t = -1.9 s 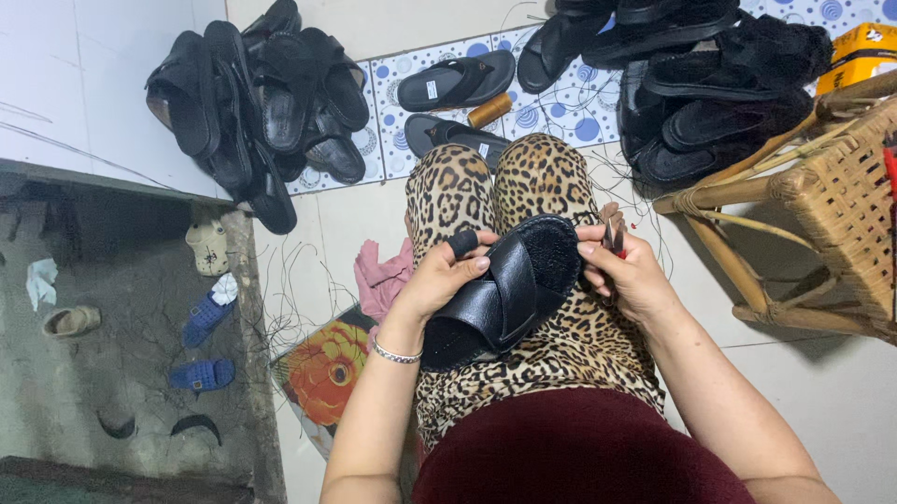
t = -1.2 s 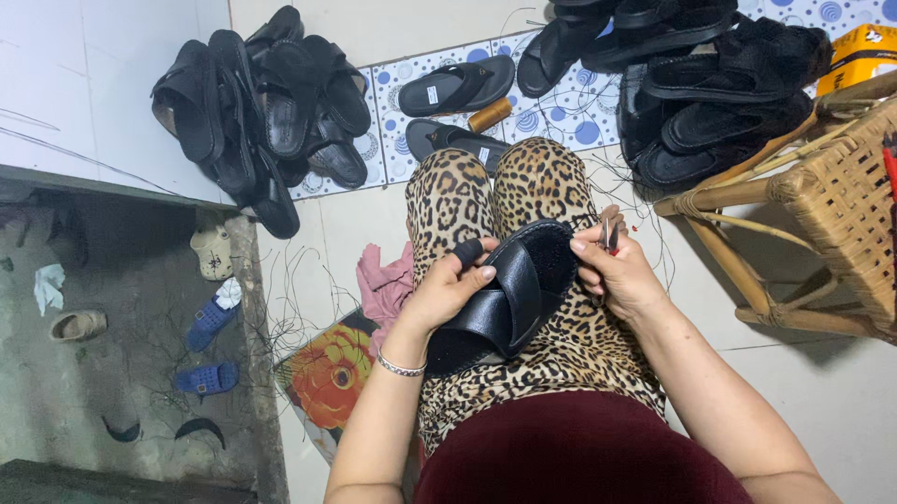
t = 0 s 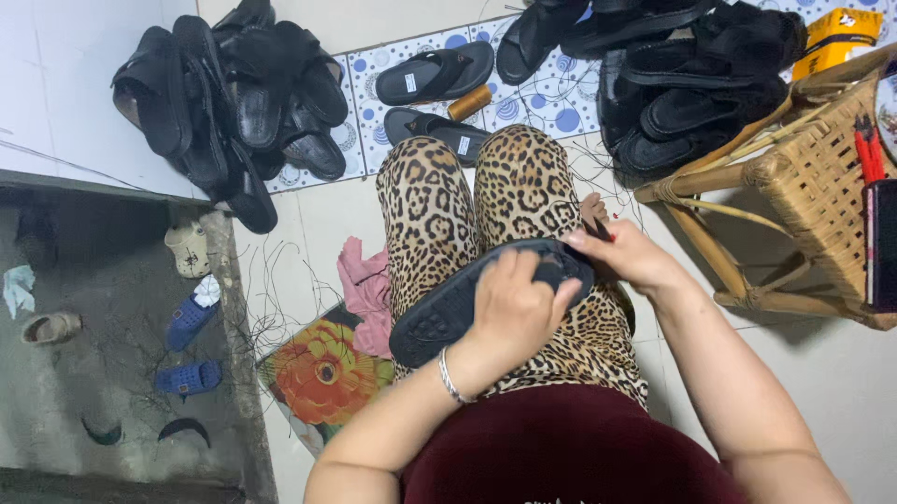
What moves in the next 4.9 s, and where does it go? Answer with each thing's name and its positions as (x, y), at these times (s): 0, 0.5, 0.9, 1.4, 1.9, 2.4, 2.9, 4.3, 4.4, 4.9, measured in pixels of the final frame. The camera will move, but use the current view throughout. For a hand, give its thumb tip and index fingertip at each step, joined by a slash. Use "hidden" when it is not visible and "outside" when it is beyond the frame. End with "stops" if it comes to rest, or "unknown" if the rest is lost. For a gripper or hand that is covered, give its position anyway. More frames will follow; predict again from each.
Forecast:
black cross-strap sandal: (484, 297) (479, 264) (492, 258) (496, 259) (504, 255) (531, 268) (533, 262) (530, 264) (527, 265) (530, 274)
red-handled thread snips: (600, 230) (596, 206) (594, 219) (582, 233) (597, 228) (597, 265) (496, 314) (486, 296) (521, 271) (562, 231)
left hand: (578, 288)/(537, 301) (558, 243)/(549, 210) (535, 202)/(546, 227) (561, 219)/(570, 239) (566, 226)/(573, 247) (452, 325)/(426, 296) (416, 295)/(418, 299) (67, 412)/(104, 408) (91, 392)/(131, 398) (458, 317)/(449, 298)
right hand: (570, 236)/(584, 259) (550, 204)/(554, 216) (598, 233)/(589, 208) (576, 243)/(590, 231) (583, 234)/(590, 229) (582, 271)/(581, 261) (484, 331)/(485, 312) (469, 312)/(476, 294) (504, 277)/(509, 265) (548, 233)/(555, 218)

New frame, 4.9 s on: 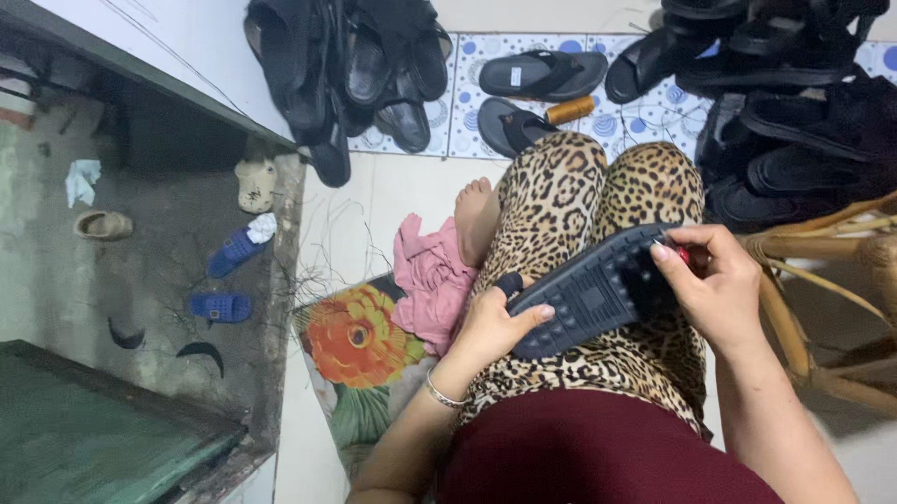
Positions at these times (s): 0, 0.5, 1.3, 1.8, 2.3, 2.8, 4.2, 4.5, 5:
black cross-strap sandal: (596, 290) (369, 33) (359, 42) stops
black cross-strap sandal: (820, 123) (820, 123) (820, 123) (824, 126) (828, 117) (733, 104) (609, 184) (638, 274) (583, 280)
red-handled thread snips: (676, 252) (729, 235) (748, 203) (747, 196) (747, 187) (746, 176) (714, 265) (790, 249) (703, 258)
left hand: (549, 310)/(539, 290) (388, 85)/(344, 45) (599, 207)/(606, 172) (599, 210)/(595, 180) (600, 215)/(596, 183) (609, 217)/(594, 183) (564, 300)/(570, 249) (510, 316)/(544, 271) (658, 313)/(677, 286)
right hand: (660, 250)/(671, 237) (722, 234)/(732, 228) (732, 189)/(726, 191) (768, 131)/(766, 139) (783, 117)/(780, 135) (718, 171)/(722, 184) (677, 260)/(665, 237) (785, 229)/(735, 217) (678, 259)/(666, 235)

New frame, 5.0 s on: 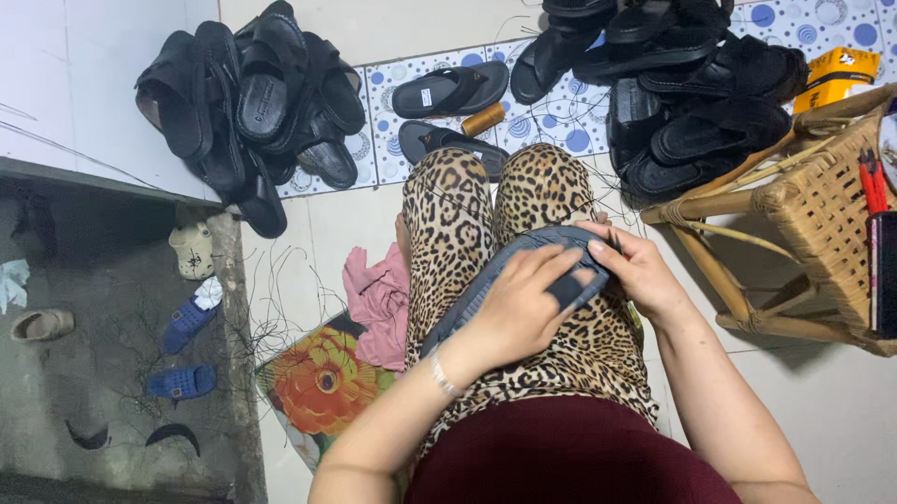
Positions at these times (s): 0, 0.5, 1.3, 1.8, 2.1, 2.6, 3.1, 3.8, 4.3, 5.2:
black cross-strap sandal: (505, 287) (511, 290) (516, 289) (529, 295) (533, 300) (541, 289) (551, 290) (554, 294) (551, 296) (551, 304)
red-handled thread snips: (614, 241) (652, 284) (619, 275) (626, 274) (574, 306) (467, 319) (468, 315) hidden hidden hidden
left hand: (575, 304)/(586, 276) (574, 276)/(571, 278) (605, 275)/(594, 283) (560, 243)/(562, 264) (484, 328)/(442, 315) (436, 302)/(434, 301) (431, 294)/(441, 300) (433, 294)/(443, 303) (367, 301)/(374, 300) (488, 315)/(472, 297)
right hand: (592, 247)/(579, 226) (633, 292)/(627, 254) (614, 284)/(628, 268) (617, 277)/(630, 275) (561, 320)/(560, 301) (469, 327)/(476, 316) (469, 324)/(481, 313) (458, 317)/(465, 319) (454, 315)/(460, 317) (586, 247)/(590, 235)

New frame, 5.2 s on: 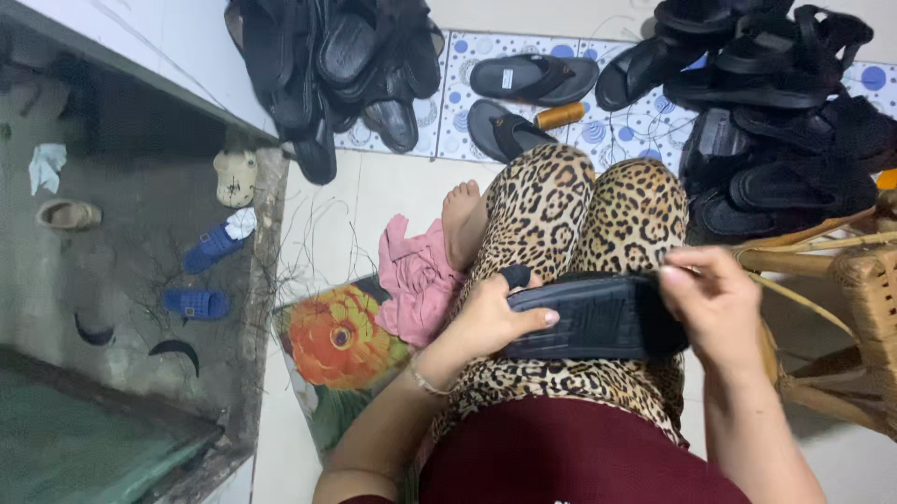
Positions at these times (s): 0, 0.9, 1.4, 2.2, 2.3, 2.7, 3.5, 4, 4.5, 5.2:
black cross-strap sandal: (591, 318) (340, 33) (340, 33) (340, 33) (344, 34) outside (424, 34) stops
black cross-strap sandal: (802, 185) (802, 185) (802, 185) (795, 199) (797, 189) (785, 179) (593, 272) (572, 291) (578, 304) (568, 308)
red-handled thread snips: hidden hidden hidden hidden hidden hidden (714, 294) (710, 250) (742, 258) (737, 284)
left hand: (553, 317)/(537, 296) (594, 249)/(580, 212) (576, 240)/(582, 211) (368, 116)/(377, 136) (364, 107)/(379, 128) (287, 52)/(298, 59) (465, 249)/(492, 239) (477, 285)/(472, 260) (640, 319)/(623, 304) (681, 260)/(657, 257)
right hand: (665, 272)/(670, 261) (692, 223)/(696, 221) (731, 218)/(723, 220) (763, 214)/(752, 219) (765, 211)/(756, 214) (756, 214)/(747, 221) (675, 278)/(681, 266) (701, 240)/(679, 241) (701, 246)/(709, 236) (729, 271)/(723, 253)

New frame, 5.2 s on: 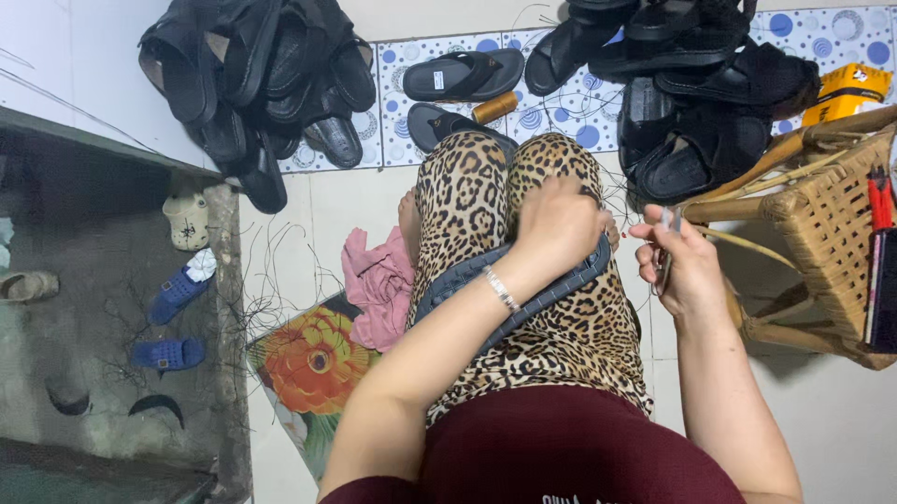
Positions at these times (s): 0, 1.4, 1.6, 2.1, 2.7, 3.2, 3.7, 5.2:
red-handled thread snips: (667, 238) (604, 268) (604, 269) (633, 274) (669, 280) (470, 309) hidden hidden
left hand: (606, 223)/(587, 224) (587, 219)/(594, 232) (585, 216)/(591, 229) (602, 235)/(604, 237) (529, 232)/(538, 219) (419, 313)/(413, 307) (440, 317)/(442, 321) (427, 333)/(428, 340)
right hand: (657, 227)/(650, 211) (603, 274)/(612, 267) (601, 274)/(611, 267) (596, 273)/(612, 274) (656, 286)/(665, 277) (466, 323)/(470, 299) (447, 309)/(456, 305) (445, 313)/(458, 311)

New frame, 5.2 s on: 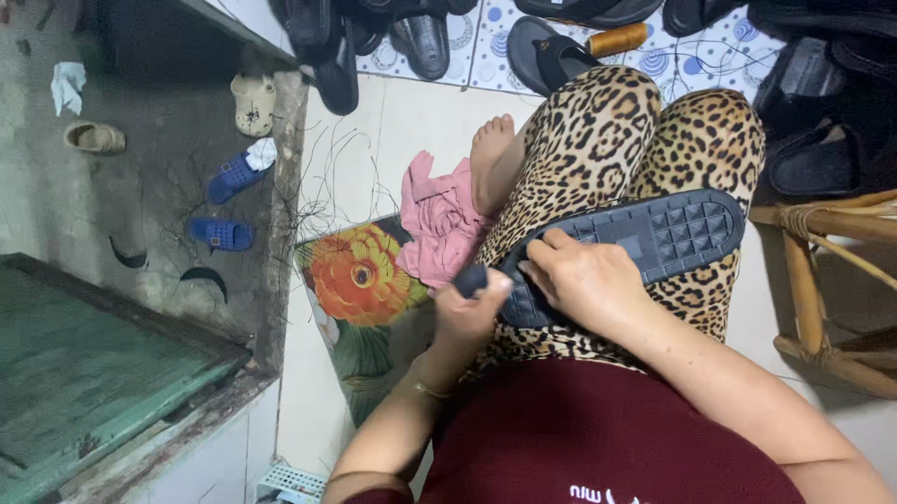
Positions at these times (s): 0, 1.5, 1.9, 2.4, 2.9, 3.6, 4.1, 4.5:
black cross-strap sandal: (617, 252) (594, 254) outside outside stops
black cross-strap sandal: (834, 157) (834, 157) (834, 157) (834, 157) (847, 157) (804, 95) (643, 240) (634, 254)
red-handled thread snips: hidden hidden (811, 254) (805, 194) hidden hidden (843, 220) (765, 228)
left hand: (502, 281)/(502, 288) (534, 270)/(523, 230) (401, 32)/outside (591, 166)/(604, 124) (623, 198)/(610, 211) (618, 166)/(575, 92) (602, 257)/(593, 209) (614, 324)/(619, 291)
right hand: (530, 265)/(544, 267) (716, 200)/(718, 208) (846, 207)/(828, 222) (787, 173)/(773, 176) (846, 157)/(848, 155) (803, 171)/(774, 164) (810, 207)/(809, 187) (757, 219)/(743, 204)

